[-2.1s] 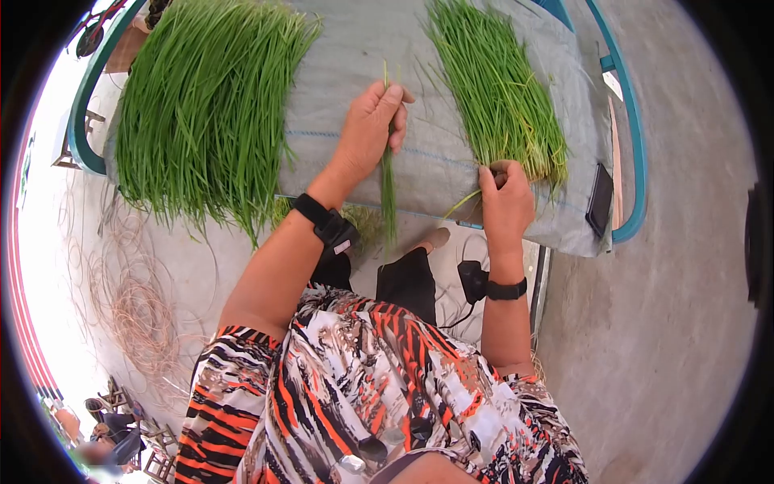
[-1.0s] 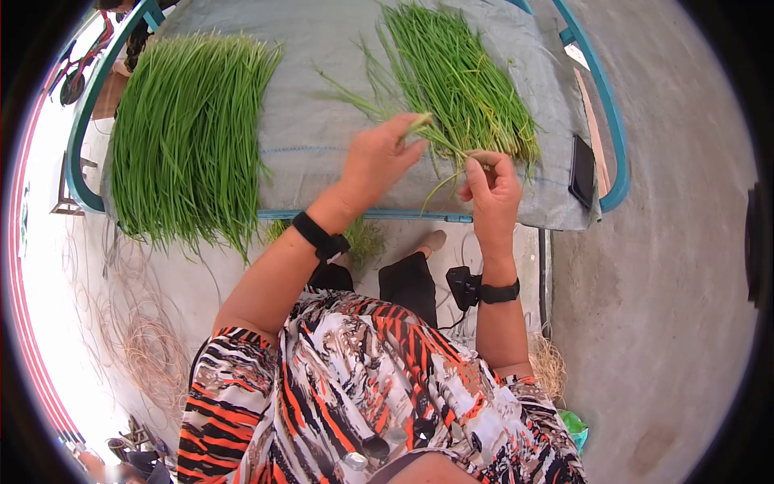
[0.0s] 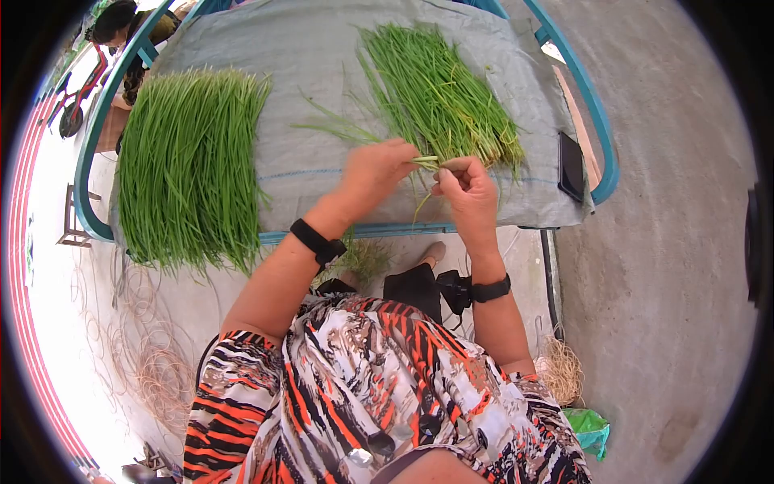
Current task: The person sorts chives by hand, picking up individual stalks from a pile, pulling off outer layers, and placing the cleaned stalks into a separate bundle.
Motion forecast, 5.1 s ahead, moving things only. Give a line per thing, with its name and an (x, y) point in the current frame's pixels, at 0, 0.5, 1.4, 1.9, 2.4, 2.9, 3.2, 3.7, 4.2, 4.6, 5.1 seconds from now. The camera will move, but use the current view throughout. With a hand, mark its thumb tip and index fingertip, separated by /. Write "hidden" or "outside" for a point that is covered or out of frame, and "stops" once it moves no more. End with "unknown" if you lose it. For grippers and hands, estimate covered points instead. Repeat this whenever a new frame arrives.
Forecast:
small bunch of chives: (363, 188) (356, 187) (361, 192) (356, 176) (356, 169) (361, 168) (360, 167) (367, 170) (365, 167) (367, 170) (374, 169)
single chive stalk: (369, 142) (360, 139) (371, 149) (414, 150) (394, 156) (398, 152) (401, 154) (404, 150) (403, 156) (406, 157) (411, 158)
left hand: (415, 167)/(412, 160) (406, 166)/(402, 159) (406, 180)/(421, 168) (397, 122)/(407, 116) (326, 106)/(340, 103) (321, 112)/(338, 106) (322, 109)/(340, 104) (332, 101)/(352, 96) (333, 96)/(353, 94) (334, 98)/(354, 95) (346, 96)/(364, 94)
right hand: (442, 171)/(443, 167) (450, 186)/(452, 186) (465, 194)/(464, 177) (429, 191)/(418, 198) (458, 200)/(446, 217) (471, 189)/(466, 183) (460, 191)/(461, 187) (416, 209)/(424, 195) (454, 189)/(438, 200) (461, 195)/(446, 199) (464, 226)/(460, 218)

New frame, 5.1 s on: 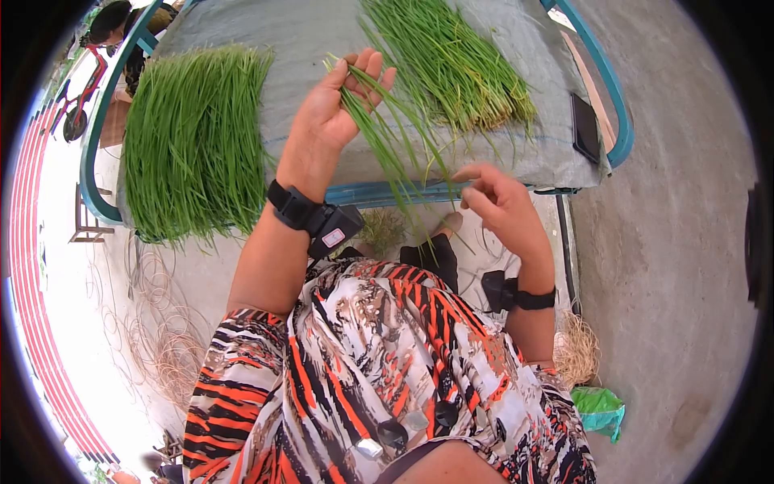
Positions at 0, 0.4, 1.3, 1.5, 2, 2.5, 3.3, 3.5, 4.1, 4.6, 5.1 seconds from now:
small bunch of chives: (371, 133) (393, 140) (385, 140) (383, 142) (380, 145) (360, 139) (395, 137) (400, 137) (387, 149) (375, 154) (376, 148)
single chive stalk: hidden hidden hidden hidden hidden hidden hidden (452, 113) (432, 96) (382, 76) (399, 104)
left hand: (337, 59)/(356, 56) (367, 68)/(386, 67) (336, 72)/(351, 73) (329, 73)/(345, 73) (322, 74)/(337, 71) (326, 70)/(337, 73) (378, 65)/(391, 73) (384, 65)/(397, 74) (419, 89)/(420, 104) (398, 91)/(404, 103) (392, 84)/(395, 97)
right hand: (472, 187)/(468, 179) (438, 129)/(430, 118) (424, 146)/(385, 160) (421, 151)/(382, 167) (434, 171)/(405, 189) (467, 216)/(469, 235) (456, 154)/(465, 153) (479, 151)/(475, 148) (454, 133)/(445, 130) (424, 139)/(417, 148) (450, 178)/(450, 166)

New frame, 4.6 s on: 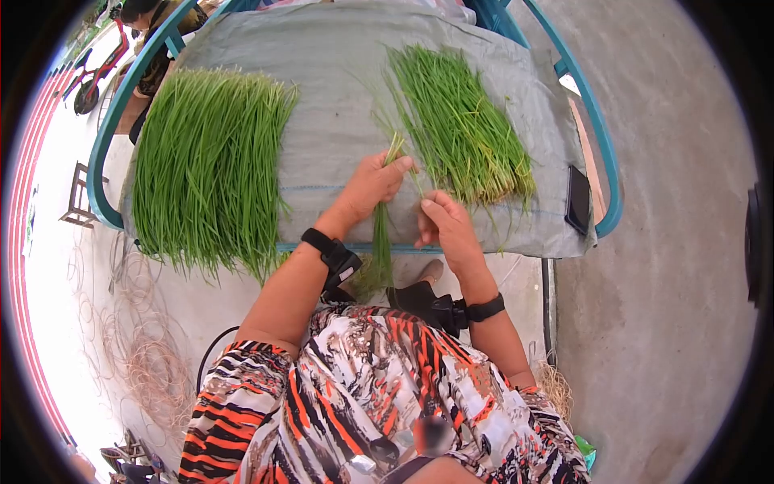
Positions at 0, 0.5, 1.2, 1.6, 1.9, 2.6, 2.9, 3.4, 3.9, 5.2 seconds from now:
small bunch of chives: (381, 212) (383, 206) (386, 202) (387, 206) (387, 206) (386, 206) (386, 206) (392, 228) (399, 208) (381, 206)
single chive stalk: (397, 143) (408, 169) (487, 187) (443, 225) (435, 229) (421, 207) (428, 215) (463, 260) (430, 206) (429, 221)
left hand: (408, 157)/(412, 169) (405, 151)/(405, 163) (397, 140)/(402, 156) (412, 152)/(426, 162) (416, 157)/(422, 168) (414, 155)/(420, 166) (414, 157)/(415, 166) (445, 212)/(447, 209) (409, 145)/(422, 162) (360, 138)/(373, 147)
right hand: (426, 203)/(418, 211) (445, 240)/(445, 229) (505, 152)/(482, 146) (434, 176)/(441, 176) (433, 170)/(434, 172) (416, 195)/(408, 205) (422, 203)/(412, 209) (473, 220)/(455, 224) (442, 238)/(432, 252) (493, 282)/(476, 294)

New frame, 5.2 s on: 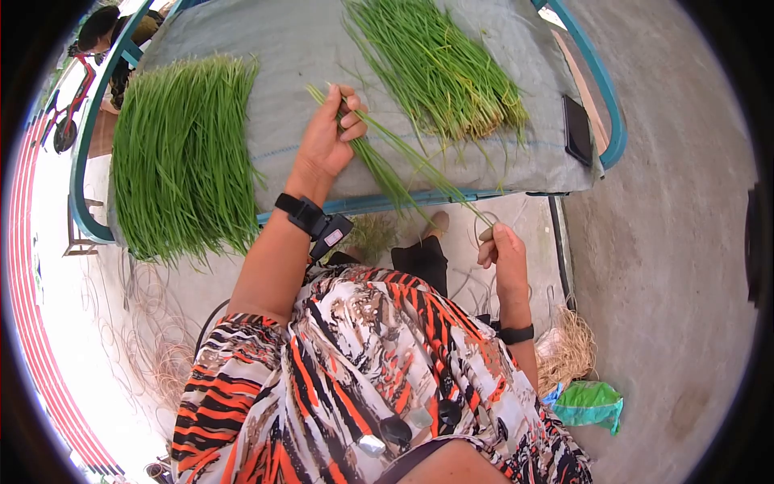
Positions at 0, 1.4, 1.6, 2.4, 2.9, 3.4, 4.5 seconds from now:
small bunch of chives: (366, 155) (373, 159) (374, 159) (363, 158) (370, 148) (363, 147) (326, 130)
single chive stalk: hidden (413, 91) (416, 92) (346, 97) (411, 101) (406, 124) (364, 103)
left hand: (332, 87)/(347, 93) (363, 87)/(370, 99) (382, 100)/(383, 110) (408, 119)/(407, 111) (403, 77)/(414, 97) (380, 78)/(387, 91) (285, 61)/(306, 58)
right hand: (500, 223)/(483, 237) (474, 143)/(470, 145) (481, 141)/(476, 143) (490, 155)/(491, 144) (427, 123)/(412, 121) (445, 127)/(423, 141) (438, 146)/(429, 164)

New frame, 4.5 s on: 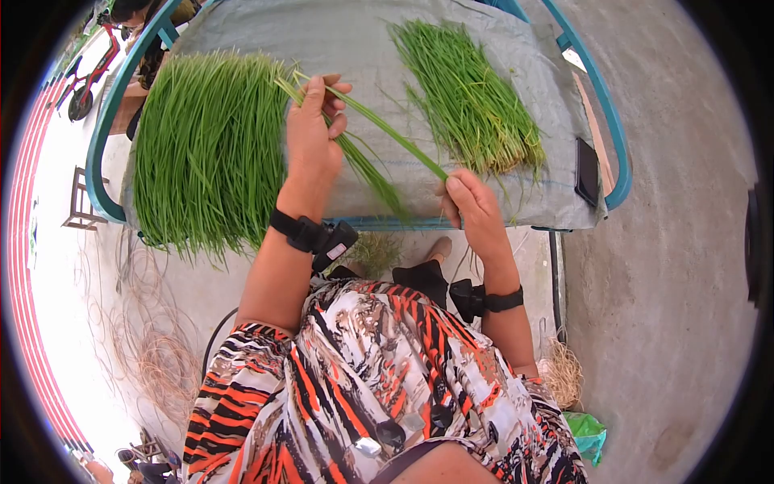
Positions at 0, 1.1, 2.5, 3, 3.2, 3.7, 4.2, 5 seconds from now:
small bunch of chives: (351, 151) (358, 161) (376, 172) (377, 174) (381, 179) (383, 187) stops
left hand: (319, 79)/(339, 78) (319, 99)/(335, 98) (366, 102)/(379, 111) (386, 114)/(391, 119) (399, 124)/(399, 122) (420, 148)/(417, 143) (417, 146)/(413, 143) (413, 139)/(411, 139)
right hand: (453, 180)/(442, 195) (500, 250)/(488, 260) (450, 168)/(459, 171) (455, 172)/(460, 171) (455, 171)/(459, 166) (449, 166)/(455, 155) (449, 164)/(458, 148) (520, 161)/(511, 164)

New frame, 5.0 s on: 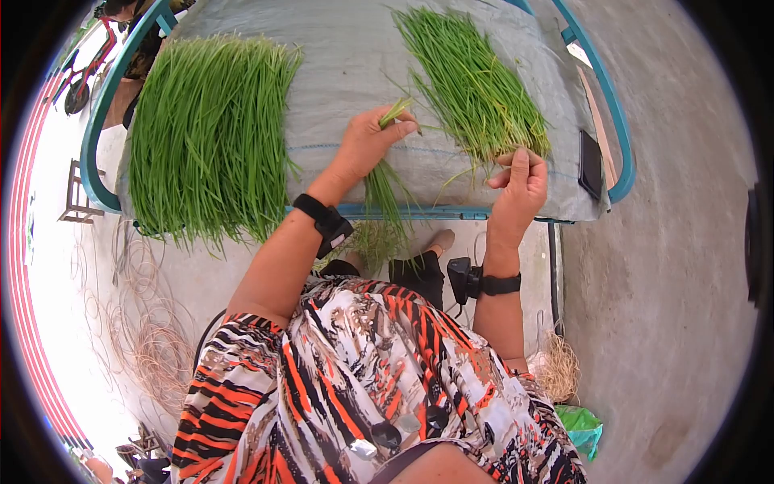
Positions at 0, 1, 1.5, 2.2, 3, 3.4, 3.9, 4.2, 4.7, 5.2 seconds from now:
small bunch of chives: (377, 174) (372, 187) (357, 171) (363, 164) (366, 165) (372, 176) (395, 198) (377, 174) (390, 187) (384, 184)
left hand: (414, 126)/(411, 125) (404, 143)/(426, 123) (349, 89)/(369, 92) (356, 90)/(375, 98) (380, 102)/(388, 107) (395, 116)/(390, 104) (440, 168)/(458, 149) (421, 129)/(429, 122) (414, 111)/(436, 112) (385, 97)/(406, 100)
right hand: (525, 151)/(515, 154) (433, 128)/(428, 133) (476, 160)/(479, 157) (459, 140)/(463, 136) (474, 133)/(469, 130) (504, 129)/(499, 124) (475, 139)/(476, 127) (516, 138)/(511, 126) (431, 162)/(427, 154) (448, 160)/(430, 166)

